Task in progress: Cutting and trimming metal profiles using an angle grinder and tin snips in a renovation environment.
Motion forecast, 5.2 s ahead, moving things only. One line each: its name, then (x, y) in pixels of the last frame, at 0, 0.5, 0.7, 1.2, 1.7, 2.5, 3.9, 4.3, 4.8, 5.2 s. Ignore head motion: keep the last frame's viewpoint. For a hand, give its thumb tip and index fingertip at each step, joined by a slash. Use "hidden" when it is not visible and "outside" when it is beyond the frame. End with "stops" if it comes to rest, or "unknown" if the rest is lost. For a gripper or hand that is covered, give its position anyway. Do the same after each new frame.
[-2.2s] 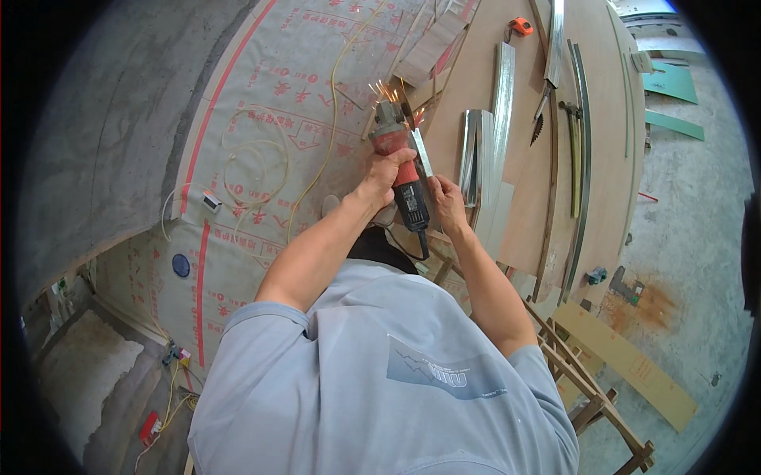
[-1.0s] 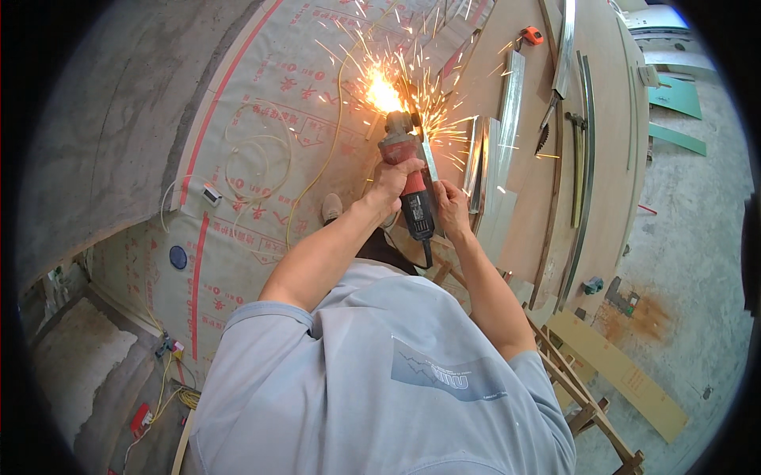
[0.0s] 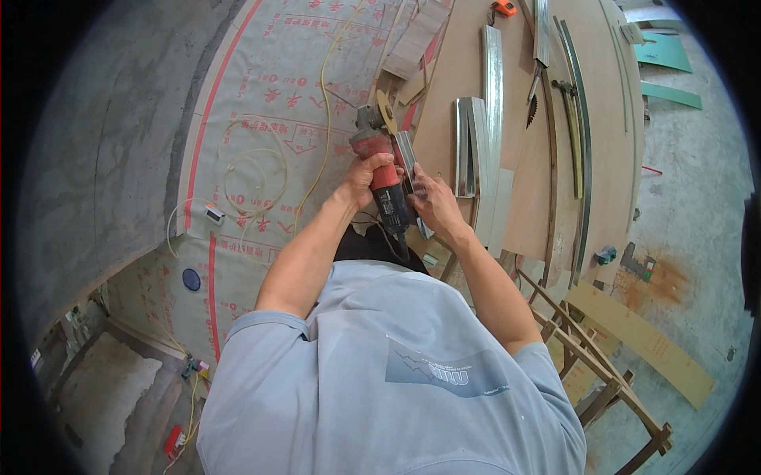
red and black angle grinder: (383, 172) (382, 172) (382, 173) (383, 174) (383, 179) (354, 171) (392, 169) (388, 168) (401, 162) (402, 163)
short silver metal profile: (413, 178) (412, 180) (412, 181) (413, 180) (411, 181) (442, 162) (428, 166) stops
left hand: (390, 157)/(391, 155) (389, 158)/(389, 156) (389, 158)/(389, 155) (390, 159)/(392, 154) (392, 165)/(393, 161) (359, 155)/(360, 148) (403, 153)/(403, 157) (406, 153)/(403, 157) (410, 146)/(408, 144) (410, 147)/(407, 144)
right hand: (413, 198)/(417, 166) (415, 199)/(418, 166) (414, 199)/(417, 166) (413, 198)/(417, 168) (416, 199)/(418, 169) (455, 173)/(452, 162) (430, 170)/(425, 172) stops

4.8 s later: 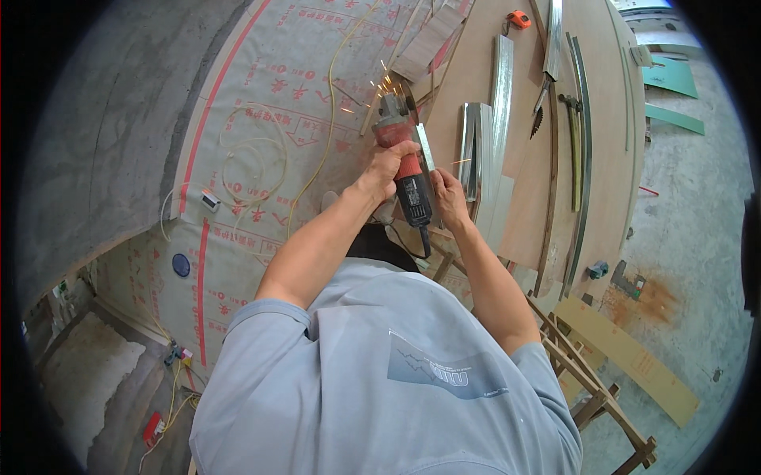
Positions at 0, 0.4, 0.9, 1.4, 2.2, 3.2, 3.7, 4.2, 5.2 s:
red and black angle grinder: (405, 160) (406, 161) (407, 161) (409, 166) (387, 165) (392, 172) (391, 172) (392, 177) (366, 173)
short silver metal profile: (430, 167) (432, 166) (432, 167) (433, 169) (425, 172) (420, 180) (420, 180) (419, 180) (488, 150)
left hand: (416, 145)/(414, 143) (415, 146)/(413, 143) (417, 146)/(414, 143) (420, 153)/(415, 150) (397, 148)/(395, 146) (402, 157)/(401, 154) (401, 158)/(402, 156) (400, 165)/(403, 162) (375, 160)/(376, 149)
right hand: (432, 171)/(427, 179) (432, 171)/(427, 178) (432, 173)/(426, 179) (433, 172)/(424, 173) (424, 188)/(439, 162) (419, 194)/(425, 165) (418, 194)/(426, 166) (417, 194)/(423, 167) (493, 208)/(506, 198)

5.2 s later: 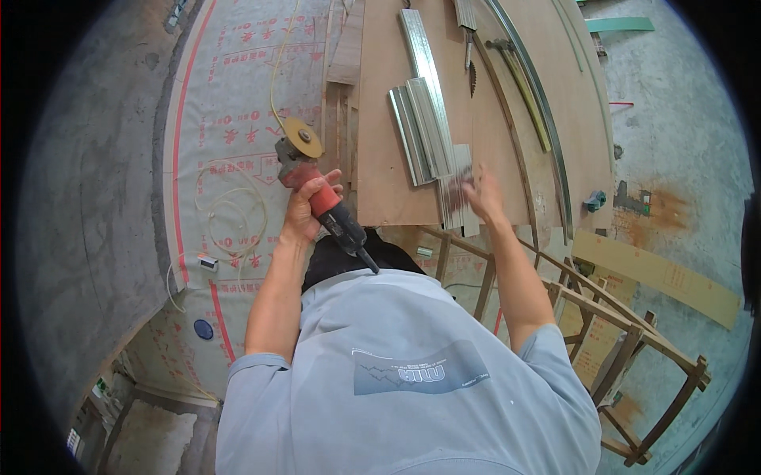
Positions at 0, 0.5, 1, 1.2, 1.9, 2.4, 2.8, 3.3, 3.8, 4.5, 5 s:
red and black angle grinder: (320, 195) (329, 190) (334, 184) (339, 182) (341, 179) (350, 173) (350, 172) (351, 175) (350, 173) (353, 177) (356, 177)
short silver metal profile: (465, 184) (495, 172) (376, 171) (373, 170) stops
left hand: (322, 180)/(323, 168) (330, 176)/(334, 167) (335, 166)/(338, 168) (342, 165)/(343, 168) (348, 161)/(350, 164) (351, 155)/(346, 153) (353, 155)/(346, 153) (353, 158)/(348, 156) (353, 156)/(346, 153) (358, 161)/(350, 157) (359, 162)/(352, 159)
right hand: (461, 180)/(473, 166) (483, 188)/(489, 183) (389, 173)/(388, 176) (384, 172)/(385, 175) stops

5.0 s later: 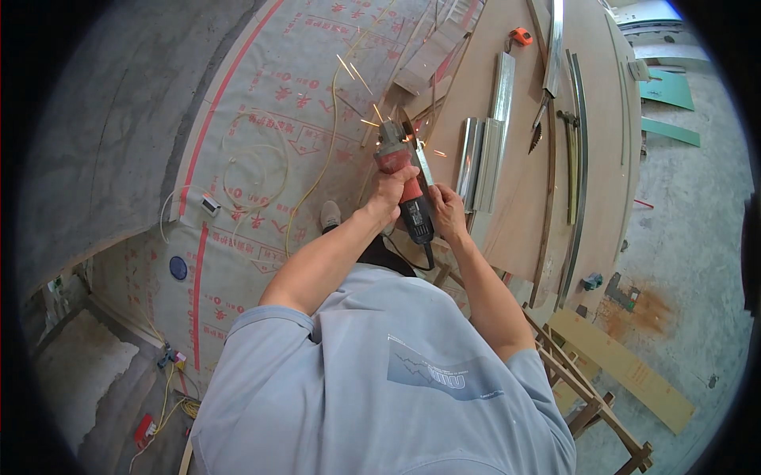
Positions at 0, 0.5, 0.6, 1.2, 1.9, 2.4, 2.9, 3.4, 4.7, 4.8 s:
red and black angle grinder: (407, 182) (388, 179) (387, 181) (389, 185) (390, 185) (389, 185) (390, 192) (392, 188) (385, 182) (389, 183)
short silver metal profile: (429, 180) (427, 183) (418, 188) (415, 194) (416, 194) (416, 192) (415, 193) (416, 193) (430, 186) (429, 187)
left hand: (416, 170)/(409, 164) (396, 164)/(394, 161) (395, 167)/(394, 164) (397, 171)/(397, 168) (398, 171)/(398, 169) (399, 172)/(399, 170) (399, 180)/(399, 175) (401, 175)/(400, 173) (394, 166)/(391, 168) (397, 167)/(394, 169)
right hand: (431, 187)/(425, 191) (425, 203)/(437, 174) (418, 212)/(426, 180) (415, 213)/(417, 183) (416, 213)/(420, 180) (415, 213)/(419, 181) (416, 213)/(419, 181) (416, 211)/(419, 180) (433, 191)/(432, 193) (433, 190)/(431, 193)

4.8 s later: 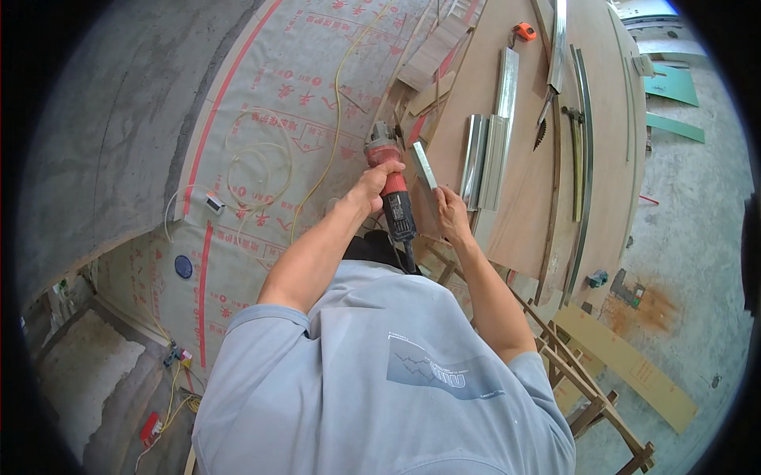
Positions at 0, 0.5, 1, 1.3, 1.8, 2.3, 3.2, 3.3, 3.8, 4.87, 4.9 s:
red and black angle grinder: (392, 180) (402, 181) (407, 176) (409, 177) (407, 178) (408, 178) (411, 185) (412, 184) (393, 182) stops
left hand: (400, 164)/(398, 167) (416, 169)/(414, 171) (417, 162)/(412, 159) (418, 163)/(413, 159) (416, 164)/(411, 160) (417, 162)/(412, 159) (421, 171)/(413, 163) (422, 172)/(416, 164) (400, 166)/(400, 164) (404, 172)/(404, 169) (404, 172)/(405, 169)
right hand: (437, 187)/(435, 190) (436, 187)/(432, 193) (435, 187)/(431, 192) (436, 188)/(432, 193) (435, 188)/(430, 194) (436, 187)/(430, 196) (435, 186)/(429, 192) (436, 187)/(430, 190) (429, 208)/(443, 177) (424, 213)/(430, 183) (424, 213)/(430, 183)

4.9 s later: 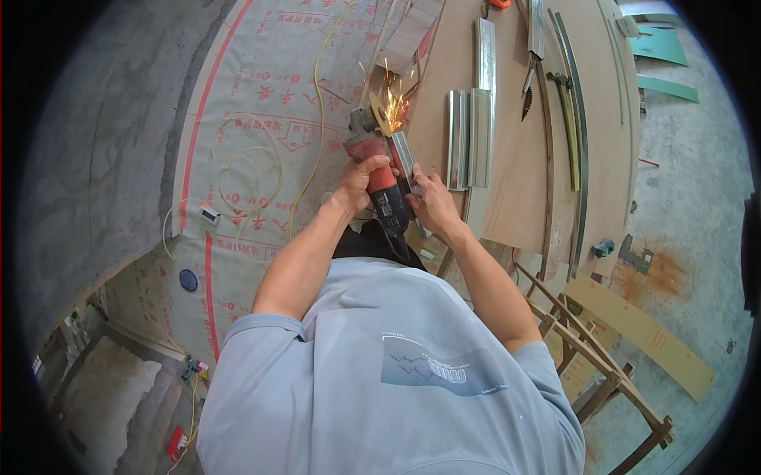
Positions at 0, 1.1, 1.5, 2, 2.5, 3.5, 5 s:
red and black angle grinder: (379, 173) (382, 181) (373, 178) (413, 186) (465, 220) (500, 175) (482, 143)
short silver metal profile: (410, 179) (411, 181) (436, 169) (443, 175) (451, 181) (421, 165) hidden
left hand: (386, 159)/(387, 156) (390, 168)/(392, 164) (384, 161)/(387, 153) (452, 181)/(460, 181) (517, 237)/(519, 231) (416, 148)/(397, 126) (392, 153)/(393, 156)
right hand: (413, 198)/(415, 167) (412, 198)/(416, 166) (424, 189)/(435, 165) (433, 265)/(424, 263) (486, 272)/(499, 260) (519, 259)/(545, 257) (580, 416)/(589, 416)

